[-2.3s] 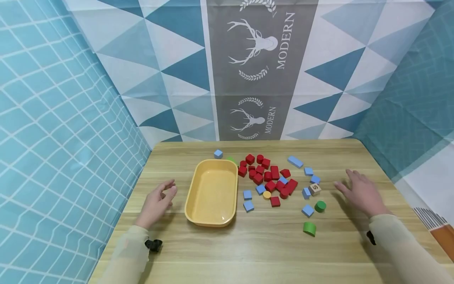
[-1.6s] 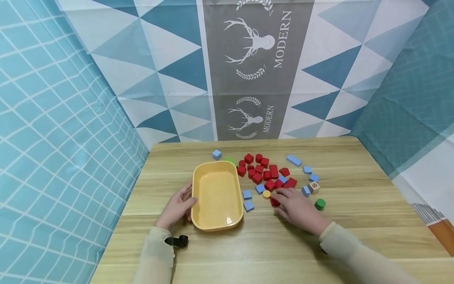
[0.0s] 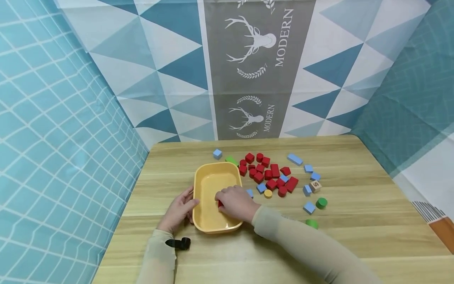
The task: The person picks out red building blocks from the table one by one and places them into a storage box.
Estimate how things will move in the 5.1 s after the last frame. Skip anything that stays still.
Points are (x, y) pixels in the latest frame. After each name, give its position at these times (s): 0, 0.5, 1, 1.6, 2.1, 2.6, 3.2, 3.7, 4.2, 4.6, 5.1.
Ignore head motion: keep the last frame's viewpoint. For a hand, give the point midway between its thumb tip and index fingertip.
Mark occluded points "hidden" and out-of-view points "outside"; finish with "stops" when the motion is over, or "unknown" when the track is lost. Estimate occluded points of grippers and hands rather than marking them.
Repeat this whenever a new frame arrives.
red cylinder block: (282, 191) (282, 191) (282, 191) (283, 190) (284, 188) (267, 180) (228, 204) (228, 207) (229, 210) stops
right hand: (213, 207) (213, 206) (226, 187) (274, 187) (275, 190) (255, 184) (219, 210) (218, 211) (217, 217) (216, 215) (234, 191)

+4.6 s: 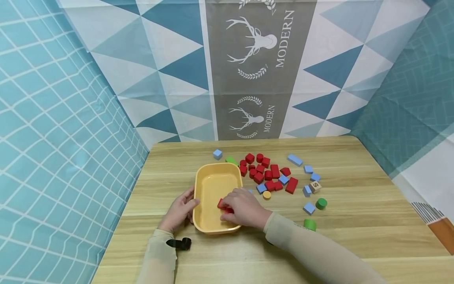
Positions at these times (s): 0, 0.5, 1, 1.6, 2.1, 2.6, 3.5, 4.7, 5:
flat red square block: (278, 185) (278, 185) (278, 185) (278, 185) (277, 186) hidden hidden (233, 196) (233, 196)
right hand: (216, 216) (234, 191) (275, 182) (269, 187) (268, 190) (248, 177) (221, 199) (251, 175) (260, 180)

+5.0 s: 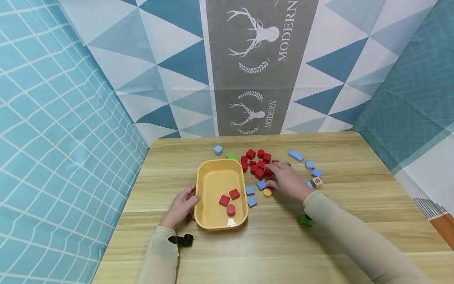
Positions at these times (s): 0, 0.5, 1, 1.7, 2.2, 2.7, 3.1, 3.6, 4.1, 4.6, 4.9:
red cube block: (270, 183) (270, 184) (274, 189) (233, 198) (231, 197) (232, 201) stops
red cylinder block: (268, 170) (268, 170) (268, 170) (268, 170) (268, 170) (268, 170) (268, 170) (268, 170) (267, 171) (252, 162) (225, 186)
right hand: (262, 176) (261, 183) (267, 191) (227, 199) (226, 198) (223, 204) (223, 203) (248, 168) (263, 175) (244, 165) (218, 189)

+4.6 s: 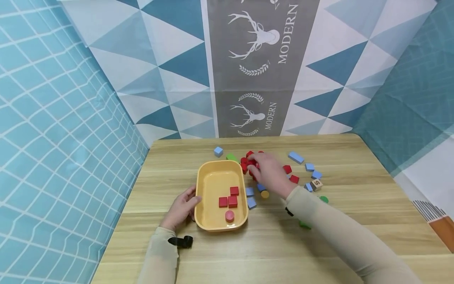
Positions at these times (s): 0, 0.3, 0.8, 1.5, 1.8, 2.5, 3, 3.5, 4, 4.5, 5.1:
red cylinder block: (252, 163) (225, 187) (225, 194) (226, 193) (226, 193) (225, 199) stops
red cube block: (258, 175) (258, 175) (258, 175) (258, 175) (258, 175) (258, 175) (257, 175) (257, 176) (228, 184) (227, 187) (226, 194)
right hand: (244, 167) (218, 190) (217, 195) (217, 192) (217, 192) (253, 167) (252, 177) (251, 179) (220, 186) (220, 187) (221, 192)

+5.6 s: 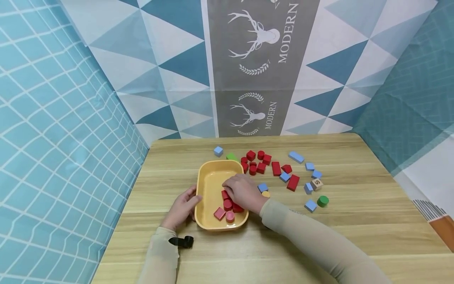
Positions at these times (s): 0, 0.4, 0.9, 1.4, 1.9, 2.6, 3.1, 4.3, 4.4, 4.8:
long red rectangular block: (293, 182) (293, 182) (291, 184) (241, 182) (231, 178) stops
red pentagon block: (287, 168) (287, 168) (287, 168) (287, 168) (287, 168) (287, 168) hidden (239, 170) (224, 185) (220, 192)
right hand: (220, 190) (243, 176) (287, 189) (236, 186) (224, 188) (242, 168) (278, 169) (233, 174) (217, 188) (208, 207)

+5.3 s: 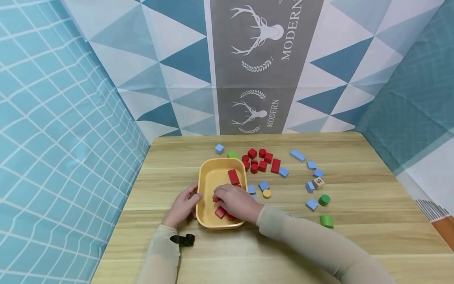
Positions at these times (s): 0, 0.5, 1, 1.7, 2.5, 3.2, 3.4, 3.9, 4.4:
red cylinder block: (254, 167) (254, 167) (254, 167) (254, 167) (254, 170) (226, 185) (225, 189) (222, 177) (222, 177)
right hand: (211, 204) (212, 204) (211, 203) (246, 161) (250, 175) (221, 186) (218, 194) (219, 191) (252, 167)

